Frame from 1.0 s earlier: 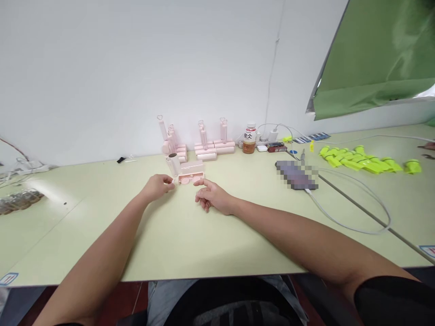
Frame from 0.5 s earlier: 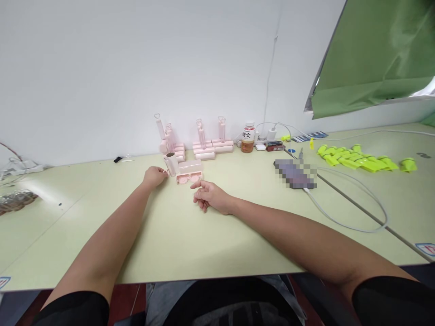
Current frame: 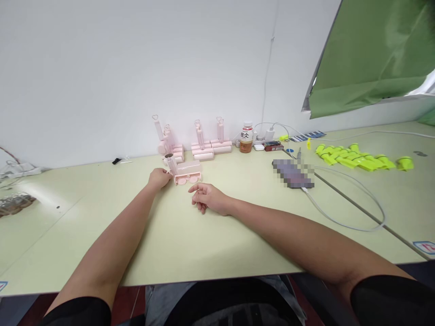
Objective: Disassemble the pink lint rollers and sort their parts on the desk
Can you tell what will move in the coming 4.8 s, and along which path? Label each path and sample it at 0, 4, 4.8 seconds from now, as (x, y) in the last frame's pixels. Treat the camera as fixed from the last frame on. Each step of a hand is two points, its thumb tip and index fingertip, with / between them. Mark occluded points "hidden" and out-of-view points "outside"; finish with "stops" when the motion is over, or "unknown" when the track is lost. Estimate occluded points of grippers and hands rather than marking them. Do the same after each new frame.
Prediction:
pink lint roller frame: (222, 149) (222, 149) (219, 173)
clear lint roller handle: (220, 131) (220, 131) (233, 154)
left hand: (171, 179)/(169, 177) (207, 177)/(211, 172) (221, 184)/(219, 178)
right hand: (192, 199)/(190, 193) (216, 134)/(218, 132) (225, 152)/(228, 159)

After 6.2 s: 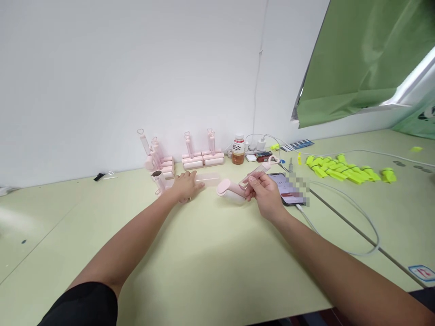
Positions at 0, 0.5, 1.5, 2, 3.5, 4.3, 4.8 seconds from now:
pink lint roller frame: (235, 189) (234, 190) (221, 233) stops
clear lint roller handle: (256, 175) (253, 176) (237, 258) (236, 262) stops
white adhesive roll: (231, 196) (230, 197) (217, 217) (206, 203) (209, 200) (229, 178) (235, 176)
round pink end cap: hidden hidden hidden hidden (227, 198) (219, 205) (219, 205)
round pink end cap: hidden hidden hidden hidden (191, 202) (195, 202) (202, 204)
left hand: (203, 182)/(196, 173) (208, 182)/(205, 174) (225, 227)/(226, 217) (213, 208)/(211, 197) (205, 200)/(191, 198) (207, 199)/(202, 200) (211, 205)/(208, 207)
right hand: (248, 176)/(249, 180) (245, 177)/(247, 181) (230, 220)/(231, 210) (226, 216)/(228, 210) (229, 206)/(223, 195) (238, 180)/(241, 168) (235, 175)/(237, 163)

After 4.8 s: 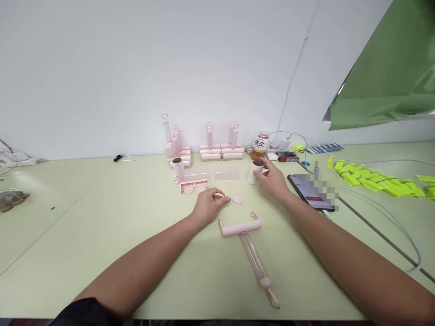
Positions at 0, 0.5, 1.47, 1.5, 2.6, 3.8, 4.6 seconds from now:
pink lint roller frame: (241, 227) (241, 227) (229, 205) (228, 207) (234, 180) (236, 186) (232, 186)
clear lint roller handle: (254, 257) (254, 257) (240, 209) (240, 210) (227, 219) (219, 208) (229, 208)
round pink end cap: (237, 199) (236, 198) hidden hidden (222, 200) hidden (238, 190)
left hand: (229, 198)/(224, 199) (224, 206)/(226, 194) (236, 205)/(234, 200) (237, 206)/(235, 200) (227, 179)/(227, 180) (223, 190)/(228, 189) (224, 191)/(219, 193)
right hand: (254, 171)/(257, 159) (244, 204)/(233, 202) (238, 218)/(241, 217) (238, 219)/(242, 218) (230, 224)/(237, 229) (219, 215)/(224, 214) (230, 211)/(236, 213)

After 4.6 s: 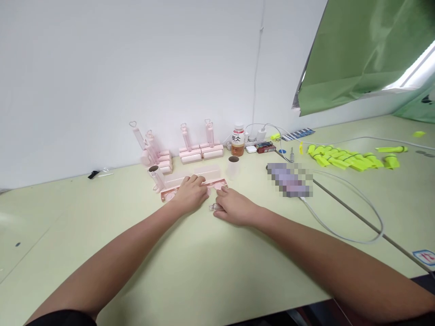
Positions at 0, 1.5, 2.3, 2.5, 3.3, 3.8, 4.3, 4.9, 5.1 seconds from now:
clear lint roller handle: (214, 208) (201, 208) (209, 205) (214, 197) (225, 169) (227, 165) (226, 166) stops
white adhesive roll: (232, 168) (232, 168) (232, 168) (232, 168) (232, 168) (231, 163) (228, 162) (224, 162) (224, 162)
pink handle plug: hidden (219, 214) (243, 179) (240, 178) (242, 172) (238, 173) (232, 176) stops
left hand: (208, 192)/(204, 194) (212, 200)/(209, 211) (221, 211)/(213, 206) (227, 204)/(220, 198) (229, 175)/(221, 172) (235, 145)/(229, 155) unknown
right hand: (215, 212)/(222, 212) (208, 222)/(215, 222) (240, 182)/(236, 179) (237, 182)/(234, 175) (237, 174)/(239, 174) (239, 171)/(235, 168) (236, 174)/(234, 167) stops

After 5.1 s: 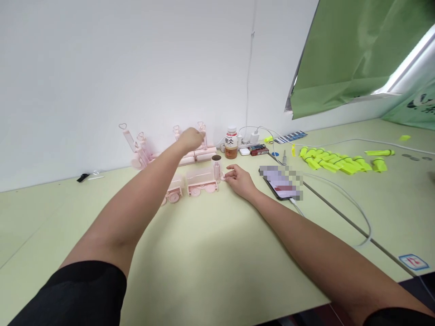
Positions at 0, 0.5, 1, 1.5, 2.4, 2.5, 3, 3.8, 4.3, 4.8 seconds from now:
pink lint roller frame with handle: (186, 158) (183, 155) (182, 156) (200, 186) (152, 189) (144, 188) (161, 194) (163, 195) (174, 199) (192, 222)
white adhesive roll: hidden hidden hidden (214, 189) (165, 184) (157, 183) (173, 190) (176, 192) (188, 196) (207, 224)
translucent roller cover: hidden hidden hidden (213, 204) (197, 193) (197, 195) (195, 201) (195, 199) (195, 204) (195, 204)
left hand: (203, 133)/(202, 142) (180, 134)/(177, 129) (175, 134)/(175, 134) (149, 169)/(151, 173) (155, 189)/(162, 187) (146, 186)/(154, 185) (163, 191)/(166, 190) (166, 193)/(169, 193) (179, 198)/(184, 197) (200, 234)/(198, 222)
right hand: (227, 178)/(226, 169) (229, 178)/(227, 169) (231, 175)/(230, 167) (203, 203)/(202, 191) (207, 203)/(205, 182) (213, 203)/(210, 180) (217, 203)/(208, 191) (212, 197)/(204, 187) (202, 204)/(200, 187) (205, 237)/(205, 225)

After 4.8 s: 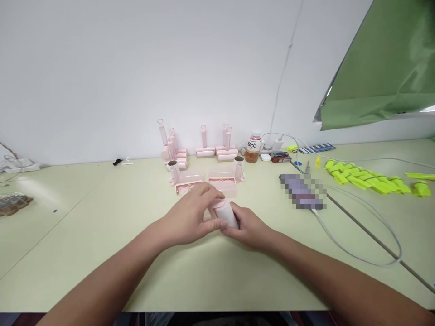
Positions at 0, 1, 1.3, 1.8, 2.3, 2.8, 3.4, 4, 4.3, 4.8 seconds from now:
pink lint roller frame with handle: (215, 210) (212, 222) (214, 222) (207, 228) (202, 228) stops
white adhesive roll: (227, 216) (225, 215) (227, 213) (233, 200) (232, 203) (233, 206) (235, 198) (235, 200) (230, 190) (228, 188)
round pink end cap: hidden hidden hidden (230, 189) (220, 197) (219, 200) (215, 186) hidden hidden hidden
left hand: (223, 221)/(221, 211) (223, 219)/(215, 204) (225, 214)/(215, 203) (213, 202)/(217, 200) (217, 200)/(222, 195) (215, 206)/(221, 202) (215, 193)/(218, 186) (229, 193)/(226, 188) (223, 184)/(216, 184) (221, 184)/(215, 184)
right hand: (223, 228)/(223, 217) (218, 226)/(221, 218) (219, 223)/(222, 215) (227, 210)/(227, 200) (230, 212)/(226, 198) (231, 215)/(227, 202) (232, 209)/(229, 197) (238, 207)/(229, 208) (245, 200)/(232, 204) (244, 196)/(232, 203)

